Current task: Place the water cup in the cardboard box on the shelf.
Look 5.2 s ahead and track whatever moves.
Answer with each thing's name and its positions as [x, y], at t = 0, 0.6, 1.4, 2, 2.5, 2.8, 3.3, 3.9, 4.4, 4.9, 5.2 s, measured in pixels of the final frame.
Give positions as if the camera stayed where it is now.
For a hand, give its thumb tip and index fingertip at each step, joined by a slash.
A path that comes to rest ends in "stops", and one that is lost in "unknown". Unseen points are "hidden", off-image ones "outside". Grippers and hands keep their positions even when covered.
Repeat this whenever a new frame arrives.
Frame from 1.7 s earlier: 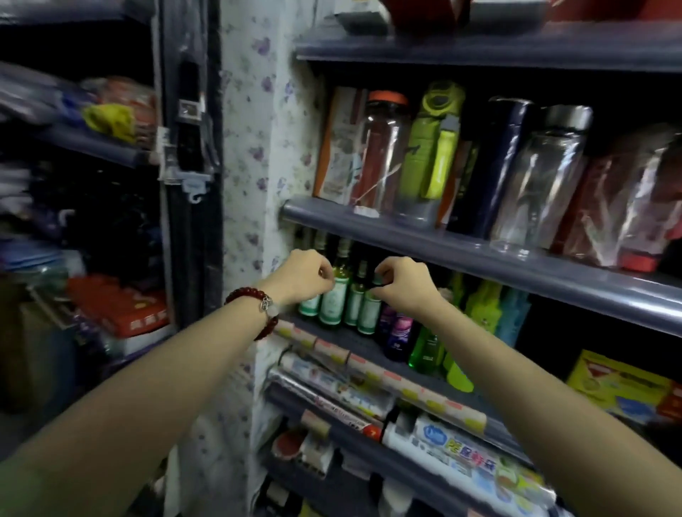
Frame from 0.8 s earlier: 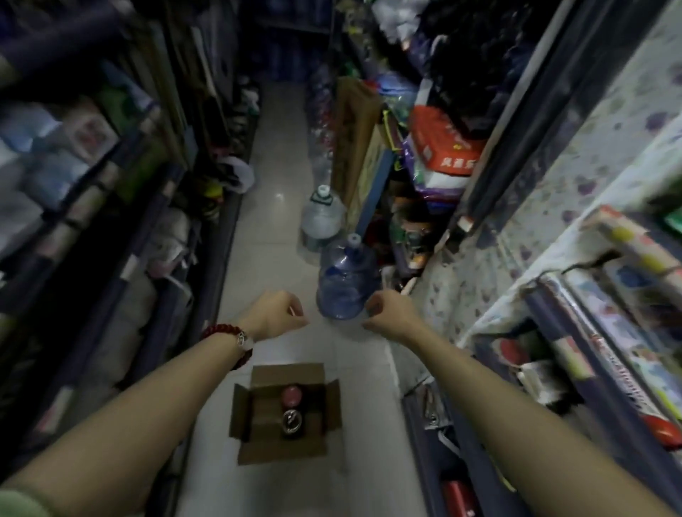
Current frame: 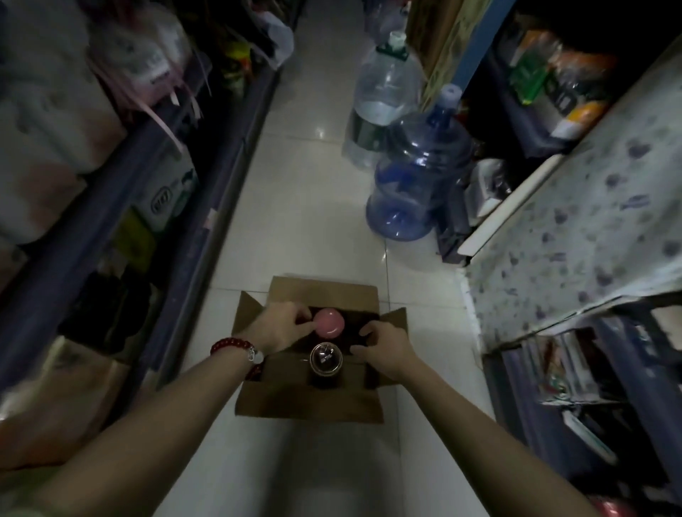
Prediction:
red bottle with black label: [328, 325] [330, 328] [312, 322] [315, 326] [323, 282] [394, 162] hidden hidden hidden hidden hidden
gold thermos: [326, 360] [319, 367] [315, 362] [335, 357] [415, 273] outside hidden hidden hidden hidden hidden
left hand: [317, 321]/[311, 320] [338, 317]/[343, 300] [325, 329]/[324, 301] [328, 328]/[322, 298] [343, 280]/[327, 237] [436, 145]/[391, 66] unknown
right hand: [351, 347]/[361, 332] [308, 363]/[329, 336] [309, 359]/[330, 333] [323, 357]/[345, 327] [381, 291]/[418, 252] [502, 156]/[547, 108] unknown

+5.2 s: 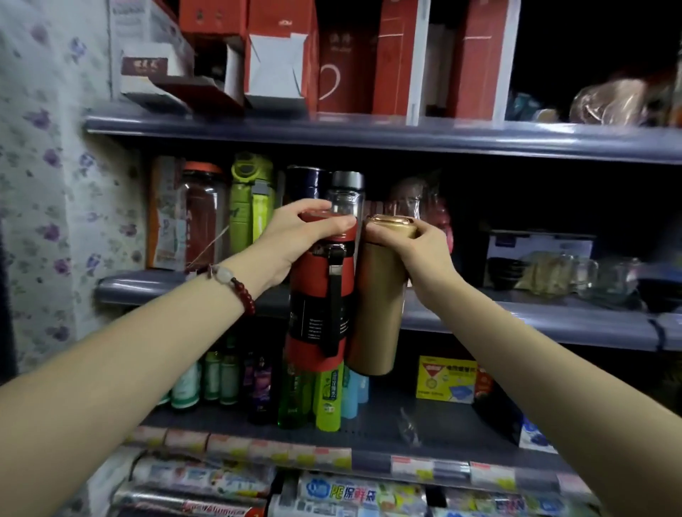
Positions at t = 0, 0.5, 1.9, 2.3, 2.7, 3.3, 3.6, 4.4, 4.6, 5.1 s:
red bottle with black label: [321, 291] [382, 245] [407, 239] stops
gold thermos: [380, 295] [445, 254] [460, 239] [451, 240] stops
left hand: [353, 223]/[337, 207] [435, 167]/[402, 154] [444, 195]/[418, 180] [423, 234]/[403, 210] [427, 259]/[386, 214] [427, 280]/[379, 225] [419, 282]/[381, 226] [423, 276]/[379, 226] [421, 279]/[381, 227] [422, 281]/[385, 229]
right hand: [367, 229]/[377, 224] [441, 181]/[446, 179] [447, 200]/[458, 199] [435, 231]/[446, 229] [430, 251]/[451, 245] [428, 258]/[459, 253] [439, 269]/[456, 252] [441, 284]/[447, 259] [428, 279]/[451, 259] [437, 256]/[442, 261]

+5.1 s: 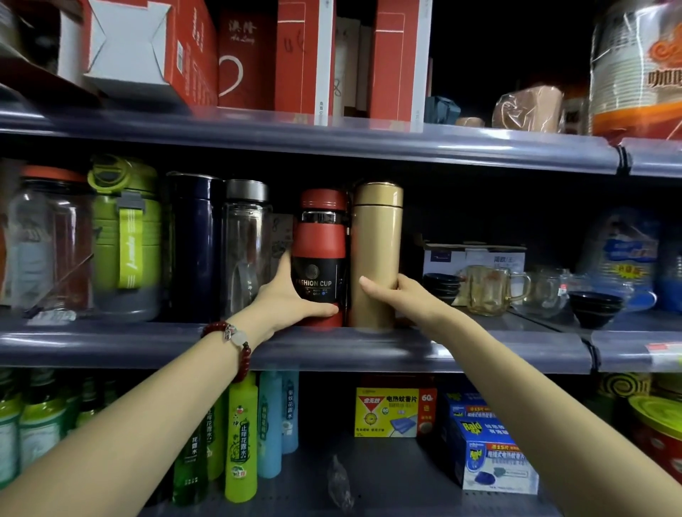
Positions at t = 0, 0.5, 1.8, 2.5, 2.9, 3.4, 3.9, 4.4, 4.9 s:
left hand: [341, 309]/[301, 247] [340, 308]/[300, 247] [333, 318]/[291, 279] [246, 319]/[255, 302] [171, 330]/[186, 319] [173, 299]/[160, 284] [206, 302]/[177, 285] [209, 306]/[171, 278] [210, 306]/[170, 281]
right hand: [357, 279]/[368, 283] [357, 298]/[372, 288] [354, 305]/[371, 287] [350, 315]/[373, 299] [288, 338]/[303, 318] [217, 300]/[240, 279] [217, 303]/[265, 266] [218, 307]/[265, 264] [207, 300]/[262, 269]

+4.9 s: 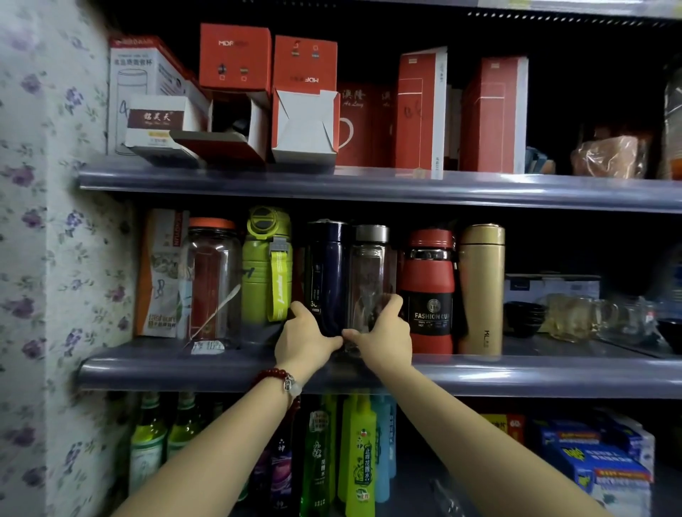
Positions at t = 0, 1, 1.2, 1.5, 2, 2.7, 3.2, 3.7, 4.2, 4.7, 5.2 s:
clear bottle with orange lid and leaf print: [211, 284] [211, 284] [211, 284] [211, 284] [211, 284] [211, 284] [209, 282] [211, 283] [202, 282] stops
left hand: [340, 336]/[301, 313] [350, 339]/[310, 322] [350, 338]/[307, 321] [336, 342]/[305, 330] [252, 359]/[243, 349] [199, 331]/[173, 313] [217, 336]/[193, 303] [220, 330]/[198, 293] [217, 330]/[188, 295] [211, 332]/[179, 293] [204, 338]/[181, 296]
right hand: [340, 330]/[383, 301] [355, 333]/[386, 308] [356, 334]/[385, 315] [379, 340]/[393, 334] [341, 352]/[347, 336] [248, 340]/[282, 310] [234, 329]/[284, 304] [232, 320]/[281, 304] [213, 318]/[276, 300] [223, 323]/[253, 305] [218, 328]/[264, 298]

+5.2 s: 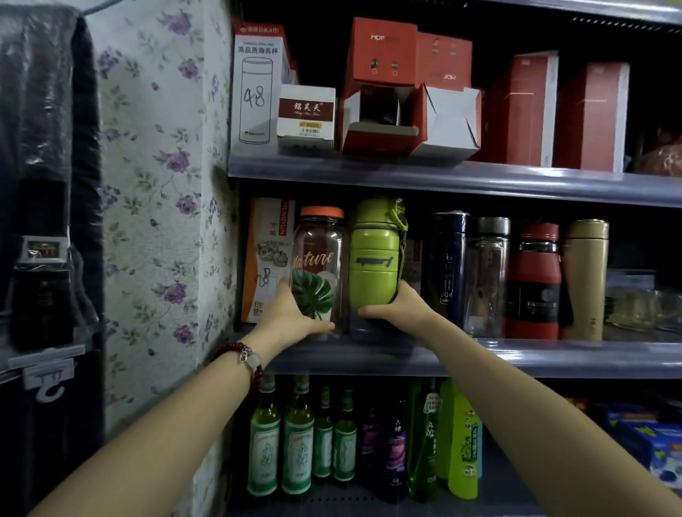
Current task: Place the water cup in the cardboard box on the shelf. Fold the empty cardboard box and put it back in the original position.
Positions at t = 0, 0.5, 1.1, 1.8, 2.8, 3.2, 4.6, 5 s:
left hand: [337, 324]/[296, 284] [344, 322]/[302, 295] [352, 324]/[308, 299] [334, 337]/[308, 319] [287, 514]/[263, 484] outside unknown
right hand: [351, 314]/[372, 287] [353, 306]/[388, 288] [367, 306]/[390, 292] [386, 330]/[406, 318] [379, 472]/[368, 452] outside unknown

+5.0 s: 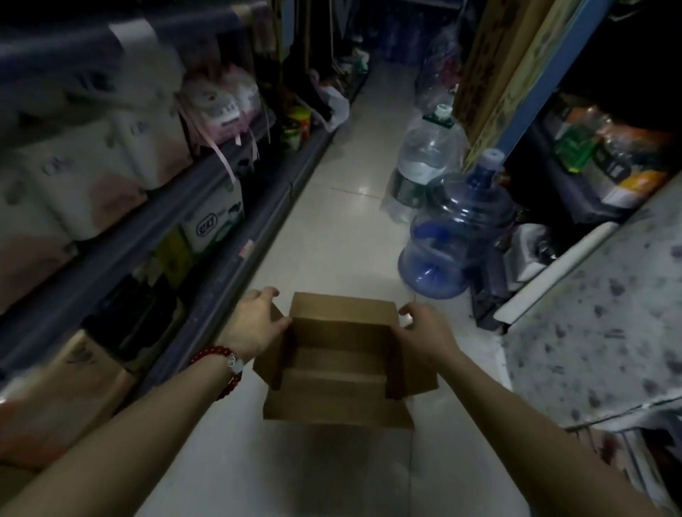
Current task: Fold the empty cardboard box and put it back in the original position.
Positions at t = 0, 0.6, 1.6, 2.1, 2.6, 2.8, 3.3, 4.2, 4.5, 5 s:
brown cardboard box: [341, 360] [338, 365] [343, 371] [342, 383] [342, 380] [343, 380] [344, 383] [340, 400] stops
left hand: [290, 316]/[277, 288] [292, 323]/[269, 303] [336, 353]/[322, 334] [333, 366]/[324, 346] [334, 364]/[326, 344] [334, 366]/[325, 345] [336, 368]/[327, 346] [307, 397]/[304, 374] [285, 412]/[283, 381] [294, 399]/[295, 379]
right hand: [394, 319]/[396, 315] [394, 346]/[396, 339] [360, 340]/[370, 322] [375, 357]/[383, 332] [371, 357]/[401, 311] [371, 358]/[408, 308] [375, 354]/[407, 314] [378, 389]/[380, 374] [375, 388]/[377, 377] [377, 389]/[377, 379]

